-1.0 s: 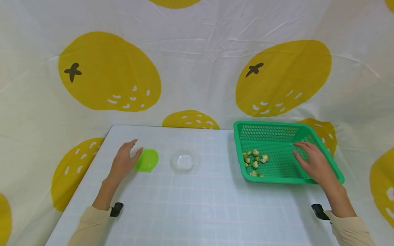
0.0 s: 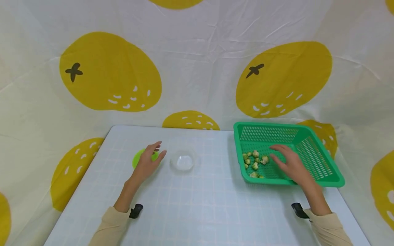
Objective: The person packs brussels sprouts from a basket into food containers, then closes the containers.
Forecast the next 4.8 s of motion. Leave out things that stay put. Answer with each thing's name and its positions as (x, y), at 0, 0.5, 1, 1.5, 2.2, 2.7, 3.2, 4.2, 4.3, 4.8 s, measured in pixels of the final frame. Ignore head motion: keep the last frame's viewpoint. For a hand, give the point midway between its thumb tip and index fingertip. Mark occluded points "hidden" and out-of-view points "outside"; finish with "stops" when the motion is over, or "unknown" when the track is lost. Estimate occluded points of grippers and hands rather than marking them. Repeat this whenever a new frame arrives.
green brussels sprout: (255, 166) (255, 166) (255, 166) (255, 167) (255, 167) (254, 162) (253, 153) (233, 144) (231, 143) (216, 143)
left hand: (162, 148) (174, 154) (181, 157) stops
right hand: (272, 154) (260, 160) (256, 165) (255, 168) (254, 171) (254, 165) (253, 154) (236, 144) (233, 144) (216, 143)

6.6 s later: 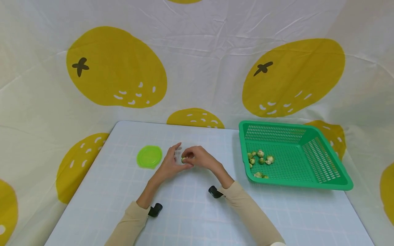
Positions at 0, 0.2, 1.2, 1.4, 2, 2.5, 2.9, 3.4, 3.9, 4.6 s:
right hand: (181, 161) (181, 162) (188, 157) (194, 154) (214, 146) (237, 145) (252, 151) (256, 161) (253, 171) (255, 178)

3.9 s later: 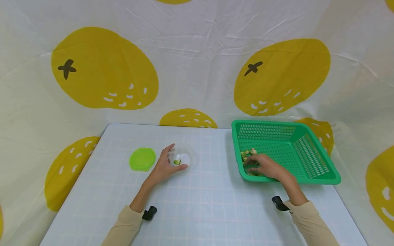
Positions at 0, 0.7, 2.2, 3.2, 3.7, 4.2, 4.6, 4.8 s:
pale brussels sprout: (251, 174) (250, 173) (245, 144) (219, 141) (201, 144) (190, 147) (184, 150) (182, 151)
right hand: (246, 170) (248, 176) (246, 144) (220, 141) (201, 143) (187, 147) (182, 150) (179, 150)

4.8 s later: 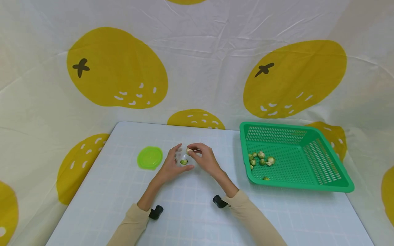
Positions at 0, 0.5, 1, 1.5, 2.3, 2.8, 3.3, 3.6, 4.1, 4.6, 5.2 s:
right hand: (186, 151) (182, 154) (181, 157) (182, 157) (184, 159) (192, 156) (205, 150) (215, 146) (234, 143) (248, 148) (252, 164)

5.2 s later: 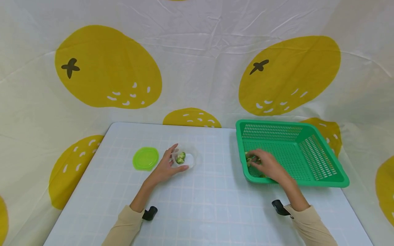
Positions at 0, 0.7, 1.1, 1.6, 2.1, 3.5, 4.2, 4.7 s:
small brussels sprout: hidden hidden hidden hidden (267, 175) (257, 150) (238, 141) (222, 139)
right hand: (248, 162) (251, 175) (252, 178) (259, 177) (270, 178) (257, 152) (238, 142) (221, 140)

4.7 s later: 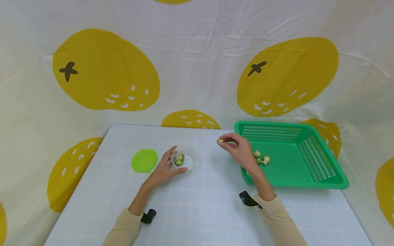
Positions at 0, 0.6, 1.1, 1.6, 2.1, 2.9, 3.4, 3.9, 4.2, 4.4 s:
small brussels sprout: (220, 141) (204, 142) (195, 145) (190, 151) (186, 157) (183, 164) stops
right hand: (220, 142) (203, 142) (193, 146) (187, 152) (184, 158) (180, 166) (180, 167) (181, 164) (184, 161) (187, 160)

